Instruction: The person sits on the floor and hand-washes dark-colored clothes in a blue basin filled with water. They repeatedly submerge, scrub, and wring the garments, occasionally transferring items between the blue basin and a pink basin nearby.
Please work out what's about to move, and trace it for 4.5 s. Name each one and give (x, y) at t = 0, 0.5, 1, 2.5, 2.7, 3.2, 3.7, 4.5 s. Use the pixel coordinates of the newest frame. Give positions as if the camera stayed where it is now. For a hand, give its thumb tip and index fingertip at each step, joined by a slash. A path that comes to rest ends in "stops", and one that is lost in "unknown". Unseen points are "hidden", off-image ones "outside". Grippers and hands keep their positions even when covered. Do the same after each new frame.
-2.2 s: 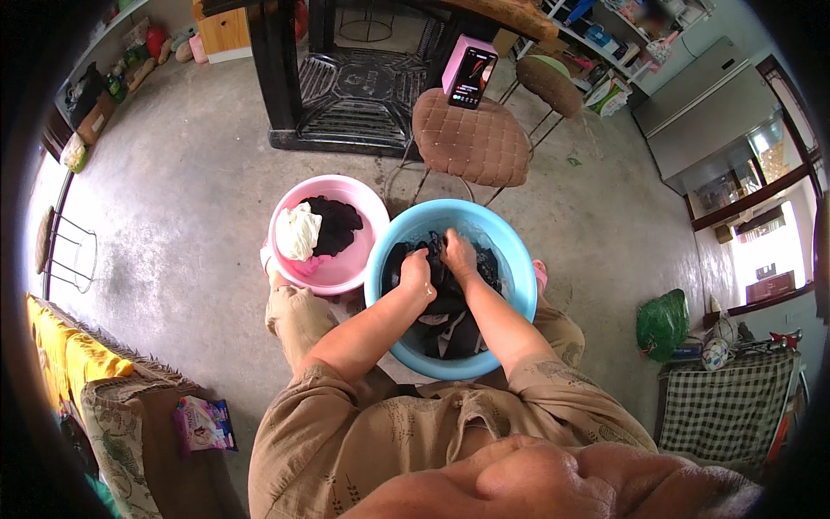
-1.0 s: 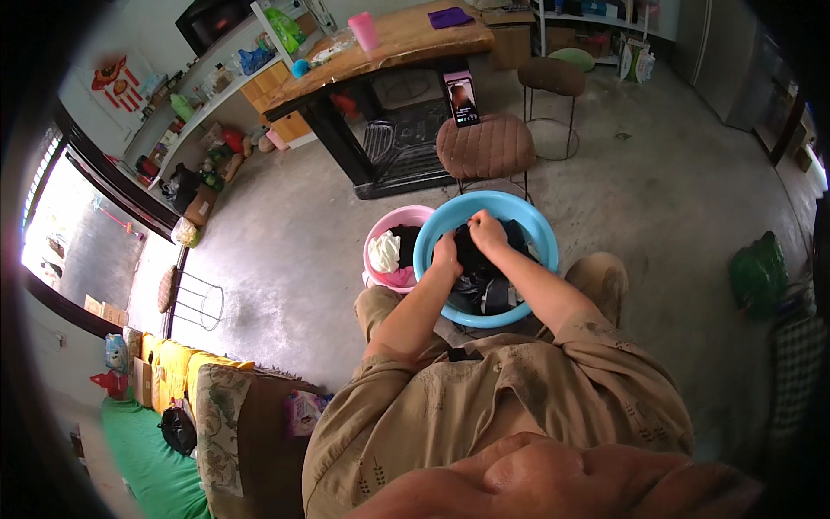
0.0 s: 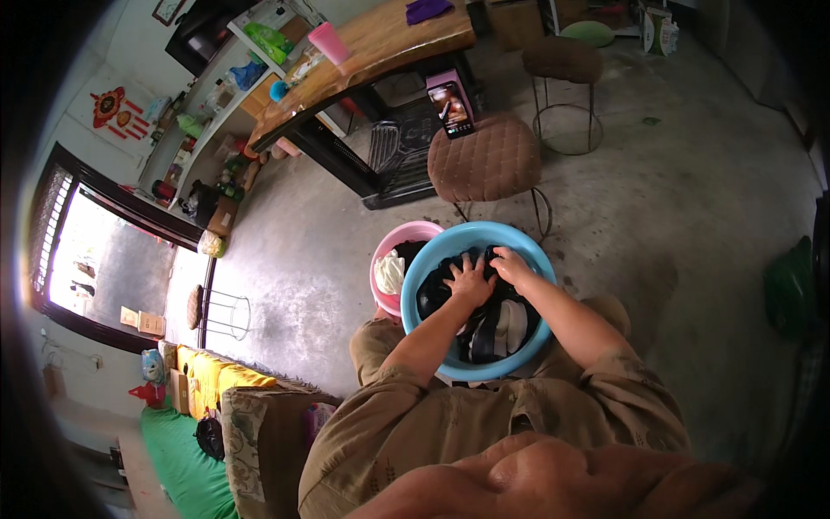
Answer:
wet black garment: (482, 270) (486, 273) (488, 273) (484, 271) (484, 270) (463, 269) (462, 272) (485, 274)
left hand: (496, 280)/(482, 256) (486, 272)/(476, 257) (484, 270)/(474, 255) (482, 265)/(472, 255) (482, 264)/(473, 259) (506, 273)/(497, 248) (504, 274)/(498, 258) (486, 257)/(478, 255)

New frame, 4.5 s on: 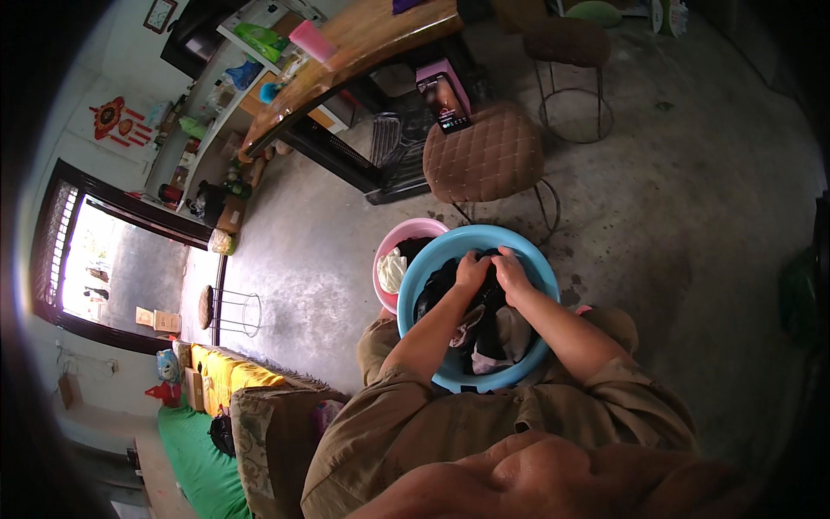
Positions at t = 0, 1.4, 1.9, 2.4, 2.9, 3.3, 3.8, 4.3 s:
wet black garment: (488, 275) (488, 273) (495, 271) (494, 272) (490, 274) (460, 278) (488, 266) (478, 280)
left hand: (489, 257)/(481, 254) (496, 256)/(487, 250) (495, 252)/(490, 252) (489, 247)/(493, 255) (487, 244)/(488, 250) (479, 251)/(484, 259) (474, 240)/(481, 239) (469, 241)/(479, 246)
right hand: (493, 257)/(498, 248) (493, 261)/(500, 255) (502, 255)/(503, 253) (500, 251)/(492, 255) (492, 260)/(498, 255) (485, 274)/(490, 264) (496, 254)/(498, 249) (478, 269)/(480, 262)

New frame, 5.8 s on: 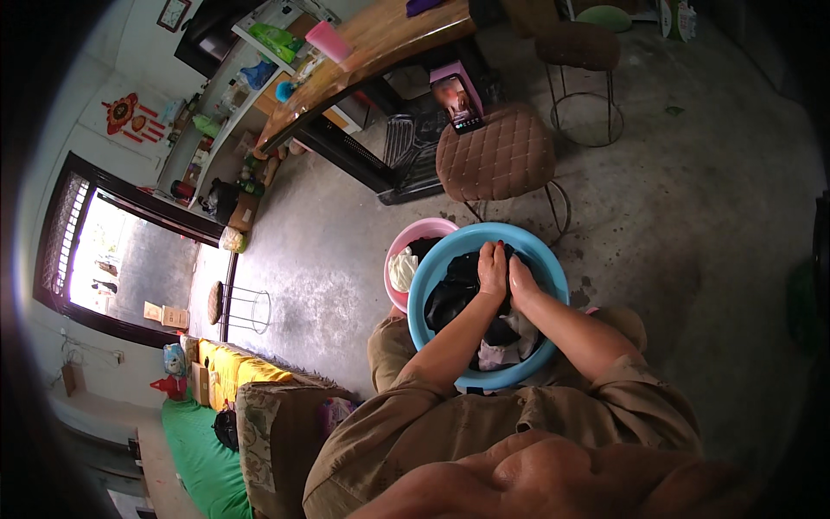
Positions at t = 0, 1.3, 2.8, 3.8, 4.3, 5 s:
wet black garment: (473, 276) (506, 273) (471, 278) (472, 276) (467, 281) (473, 277)
left hand: (500, 243)/(500, 252) (500, 248)/(510, 250) (503, 258)/(503, 262) (499, 246)/(497, 254) (505, 258)/(501, 260) (506, 260)/(506, 253)

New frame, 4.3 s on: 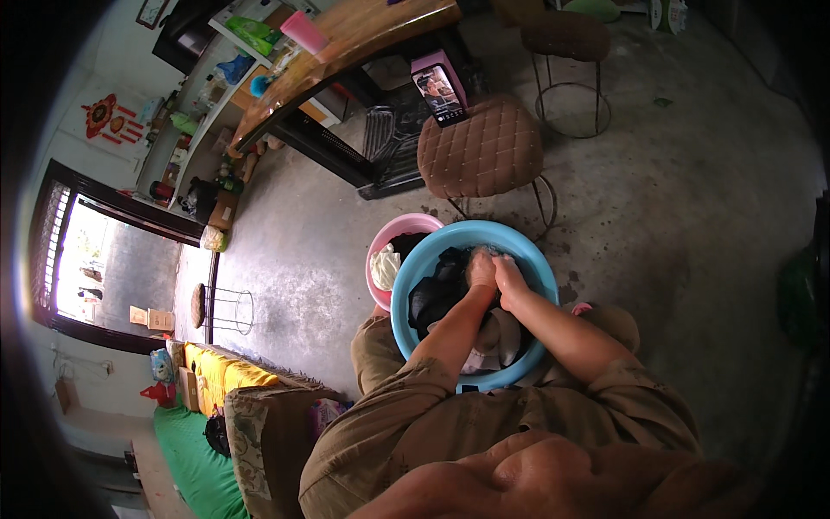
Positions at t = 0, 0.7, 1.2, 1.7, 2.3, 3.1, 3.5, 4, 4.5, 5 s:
wet black garment: (460, 275) (468, 272) (470, 266) (470, 270) (488, 272) (484, 272) (481, 281) (495, 274) (489, 272) (482, 268)
left hand: (499, 252)/(496, 254) (501, 256)/(501, 248) (505, 257)/(497, 246) (509, 258)/(502, 258) (485, 252)/(490, 255) (496, 274)/(490, 258) (475, 257)/(473, 253) (494, 247)/(491, 253) (499, 286)/(482, 256) (507, 284)/(500, 264)
right hand: (500, 252)/(502, 250) (505, 237)/(492, 241) (499, 250)/(495, 249) (503, 253)/(503, 248) (492, 244)/(483, 247) (488, 261)/(489, 251) (481, 266)/(483, 249) (501, 240)/(497, 239) (499, 263)/(499, 256) (492, 266)/(501, 252)

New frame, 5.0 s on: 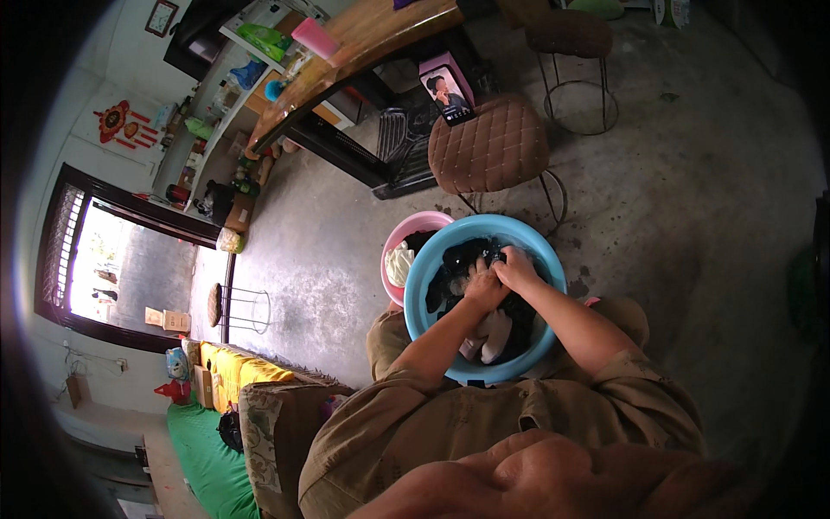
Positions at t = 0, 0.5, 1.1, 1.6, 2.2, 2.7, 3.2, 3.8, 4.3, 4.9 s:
wet black garment: (485, 265) (495, 271) (502, 271) (495, 272) (498, 274) (503, 277) (497, 274) stops
left hand: (510, 280)/(503, 261) (501, 266)/(495, 254) (513, 284)/(504, 272) (502, 291)/(481, 252) (513, 283)/(507, 253) (507, 264)/(504, 244) (492, 260)/(488, 243) (503, 301)/(488, 260) (497, 285)/(492, 260) (490, 258)/(483, 256)
right hand: (495, 262)/(504, 249) (497, 259)/(511, 241) (503, 240)/(515, 244) (497, 261)/(503, 264) (495, 275)/(505, 262) (498, 270)/(511, 253) (496, 247)/(503, 251) (482, 275)/(485, 265) (494, 280)/(494, 264) (500, 264)/(496, 244)

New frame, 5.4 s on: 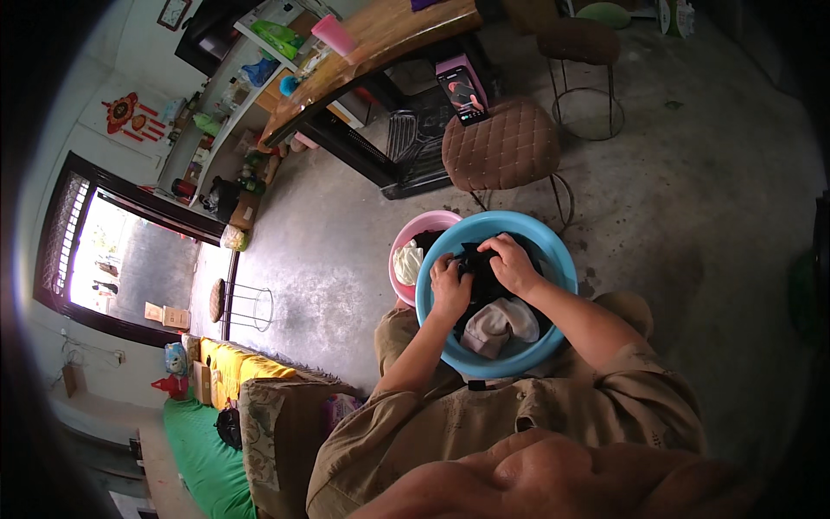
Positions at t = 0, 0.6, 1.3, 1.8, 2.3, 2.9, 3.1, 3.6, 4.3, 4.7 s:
wet black garment: (481, 271) (497, 263) (505, 274) (483, 270) (494, 271) (510, 267) (514, 267) (482, 265) (499, 269) (514, 266)
left hand: (469, 275)/(459, 257) (517, 292)/(505, 258) (506, 259)/(500, 249) (481, 270)/(472, 245) (489, 283)/(485, 262) (505, 282)/(503, 265) (500, 277)/(501, 266) (471, 243)/(483, 242) (482, 254)/(496, 251) (494, 247)/(500, 245)
right hand: (495, 258)/(484, 250) (509, 279)/(508, 261) (513, 265)/(509, 243) (500, 245)/(494, 238) (507, 279)/(490, 258) (518, 285)/(503, 263) (519, 274)/(513, 256) (481, 279)/(474, 275) (508, 260)/(503, 247) (518, 246)/(515, 240)

